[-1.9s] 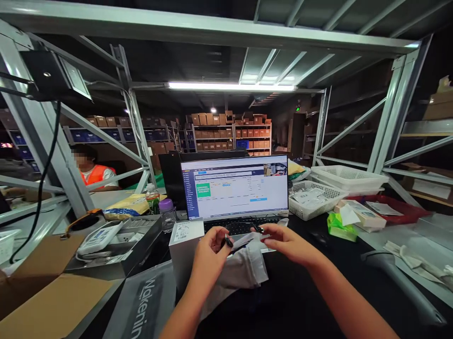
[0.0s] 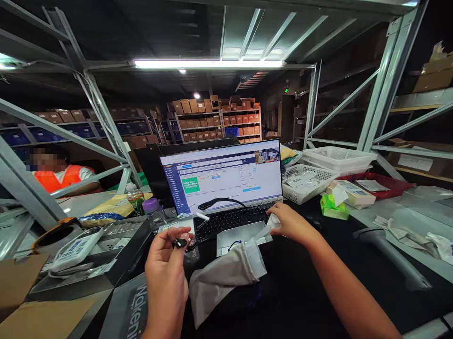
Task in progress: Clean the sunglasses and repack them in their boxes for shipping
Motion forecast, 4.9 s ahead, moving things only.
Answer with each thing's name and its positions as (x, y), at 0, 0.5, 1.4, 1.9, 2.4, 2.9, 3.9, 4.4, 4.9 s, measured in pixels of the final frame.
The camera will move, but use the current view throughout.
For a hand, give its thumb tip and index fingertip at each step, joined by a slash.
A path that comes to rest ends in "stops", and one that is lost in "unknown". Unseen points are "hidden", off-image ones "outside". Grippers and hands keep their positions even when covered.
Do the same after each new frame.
thin-framed glasses with black temples: (207, 222) (206, 224) (222, 229) (241, 238) (245, 250) (242, 257) (247, 267) (243, 253) (245, 262)
light grey cleaning cloth: (271, 225) (278, 223) (278, 223) (281, 203) (286, 207) (257, 256) (267, 267) (253, 266) (271, 257)
grey drawstring pouch: (225, 277) (214, 281) (243, 282) stops
left hand: (189, 231)/(180, 231) (193, 233)/(187, 232) (210, 237)/(203, 234) (225, 246)/(223, 237) (226, 250)/(231, 239) (227, 255)/(234, 241) (237, 262)/(245, 252) (240, 260)/(246, 251) (227, 260)/(236, 250)
right hand: (271, 233)/(265, 221) (237, 273)/(230, 276) (284, 215)/(288, 217) (291, 192)/(286, 191) (306, 201)/(303, 206) (261, 265)/(255, 261) (264, 270)/(269, 257) (249, 264)/(257, 260) (263, 267)/(271, 252)

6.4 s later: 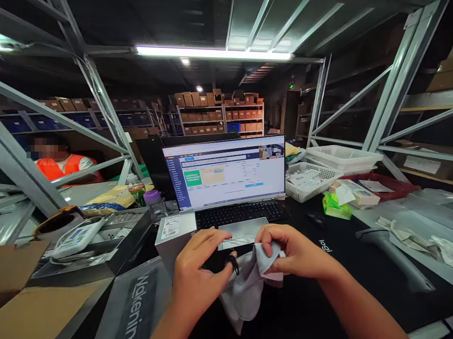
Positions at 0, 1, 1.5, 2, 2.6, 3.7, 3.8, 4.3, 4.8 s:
thin-framed glasses with black temples: (242, 255) (230, 230) (239, 236) (238, 235) (249, 242) (246, 241) (249, 244) (240, 237) (249, 236)
light grey cleaning cloth: (268, 260) (251, 265) (264, 260) (266, 232) (278, 219) (257, 252) (262, 248) (253, 253) (258, 248)
left hand: (226, 249)/(233, 239) (243, 261)/(224, 233) (237, 269)/(245, 237) (240, 264)/(237, 230) (252, 275)/(241, 229) (246, 273)/(249, 232) (247, 275)/(251, 234) (243, 271)/(241, 231) (243, 271)/(253, 238)
right hand: (262, 273)/(270, 259) (255, 266)/(260, 274) (253, 264)/(273, 247) (268, 218)/(277, 219) (279, 233)/(275, 230) (255, 241)/(259, 247) (261, 229)/(264, 233) (255, 253)/(239, 250) (266, 241)/(254, 238)

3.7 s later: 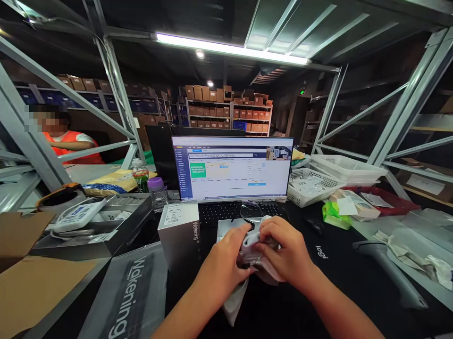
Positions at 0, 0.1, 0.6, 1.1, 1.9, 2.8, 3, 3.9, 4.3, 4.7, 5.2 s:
thin-framed glasses with black temples: (249, 236) (252, 239) (244, 231) (253, 231) (256, 219) (260, 224) (260, 226) (259, 234) (261, 236) (262, 239) (264, 242)
light grey cleaning cloth: (260, 247) (266, 244) (258, 247) (263, 243) (262, 241) (281, 233) (270, 224) (306, 204) (256, 221) (254, 224) (292, 202)
left hand: (245, 267)/(252, 228) (246, 269)/(254, 230) (243, 264)/(244, 226) (242, 265)/(257, 234) (253, 250)/(251, 235) (253, 249)/(257, 242) (251, 248)/(256, 242) (242, 252)/(250, 247) (240, 255)/(250, 251) (245, 253)/(251, 253) (250, 260)/(262, 264)
right hand: (259, 237)/(263, 243) (266, 226)/(269, 230) (259, 247)/(245, 242) (271, 237)/(260, 232) (266, 244)/(261, 249) (277, 215)/(273, 204) (278, 220)/(270, 207) (317, 206)/(315, 202) (258, 257)/(248, 261) (261, 252)/(247, 257) (303, 206)/(304, 208)

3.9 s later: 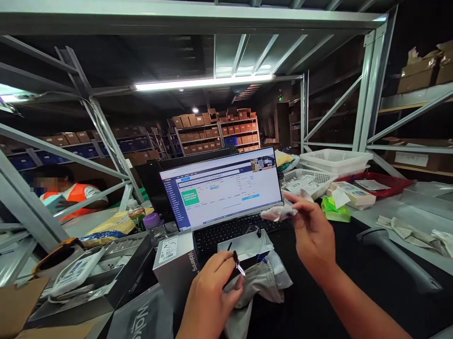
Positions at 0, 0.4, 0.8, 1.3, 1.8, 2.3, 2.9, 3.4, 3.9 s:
thin-framed glasses with black temples: (249, 251) (250, 253) (251, 256) (253, 259) (251, 265) (255, 270) (256, 258) (255, 268) (251, 264)
light grey cleaning cloth: (282, 212) (240, 239) (237, 243) (270, 213) (266, 274) (273, 277) (296, 211) (265, 271) (267, 279)
left hand: (234, 274)/(241, 267) (233, 278)/(241, 271) (236, 274)/(243, 274) (242, 281)/(252, 283) (248, 281)/(255, 281) (248, 284)/(256, 284) (235, 276)/(243, 279) (244, 278)/(253, 277) (252, 282)/(262, 282)
right hand: (292, 212)/(288, 209) (245, 276)/(235, 283) (247, 271)/(233, 279) (278, 215)/(281, 216) (273, 274)/(267, 276) (271, 282)/(271, 271) (298, 197)/(304, 197) (270, 279)/(266, 271) (270, 284)/(268, 277)

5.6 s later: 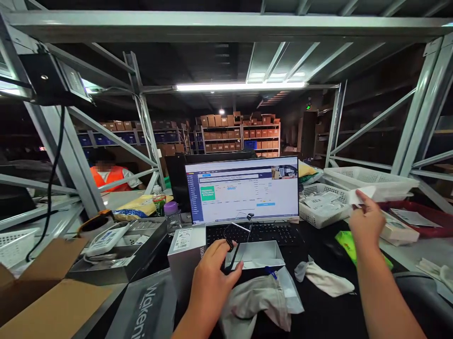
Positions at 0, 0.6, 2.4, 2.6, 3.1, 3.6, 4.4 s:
thin-framed glasses with black temples: (236, 236) (233, 237) (254, 241) (244, 238) (255, 273) (261, 281) hidden
white paper tissue: hidden (244, 263) (267, 247) (278, 258) (284, 313) (305, 307) (286, 307)
left hand: (235, 259)/(235, 247) (226, 266)/(234, 250) (245, 269)/(249, 260) (231, 262)/(236, 255) (240, 288)/(253, 292) (253, 294)/(254, 295) (268, 302)/(268, 309)

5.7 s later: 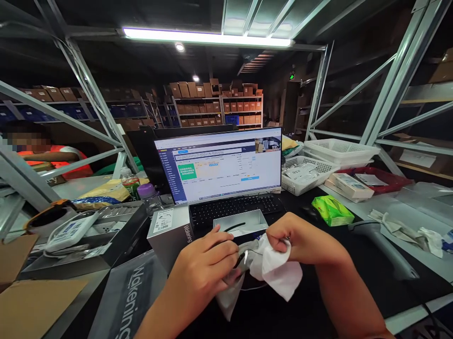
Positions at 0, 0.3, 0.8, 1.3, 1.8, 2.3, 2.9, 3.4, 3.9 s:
thin-framed glasses with black temples: (246, 254) (243, 255) (245, 252) (237, 248) (246, 254) (242, 246) (236, 218) (223, 224) (220, 231)
white paper tissue: (277, 268) (298, 241) (285, 230) (254, 269) (278, 260) (268, 267) (284, 193) (238, 204) (230, 210)
left hand: (239, 260)/(241, 265) (231, 259)/(228, 257) (230, 259)/(226, 257) (232, 254)/(235, 258) (240, 261)/(236, 263) (238, 257)/(241, 258) (227, 238)/(224, 234) (220, 236)/(219, 234) (222, 237)/(224, 236)
right hand: (280, 252)/(288, 250) (296, 229)/(308, 224) (285, 228)/(304, 216) (254, 256)/(258, 252) (274, 252)/(282, 244) (266, 258)/(274, 248) (287, 187)/(295, 183) (248, 239)/(225, 221) (239, 236)/(219, 222)

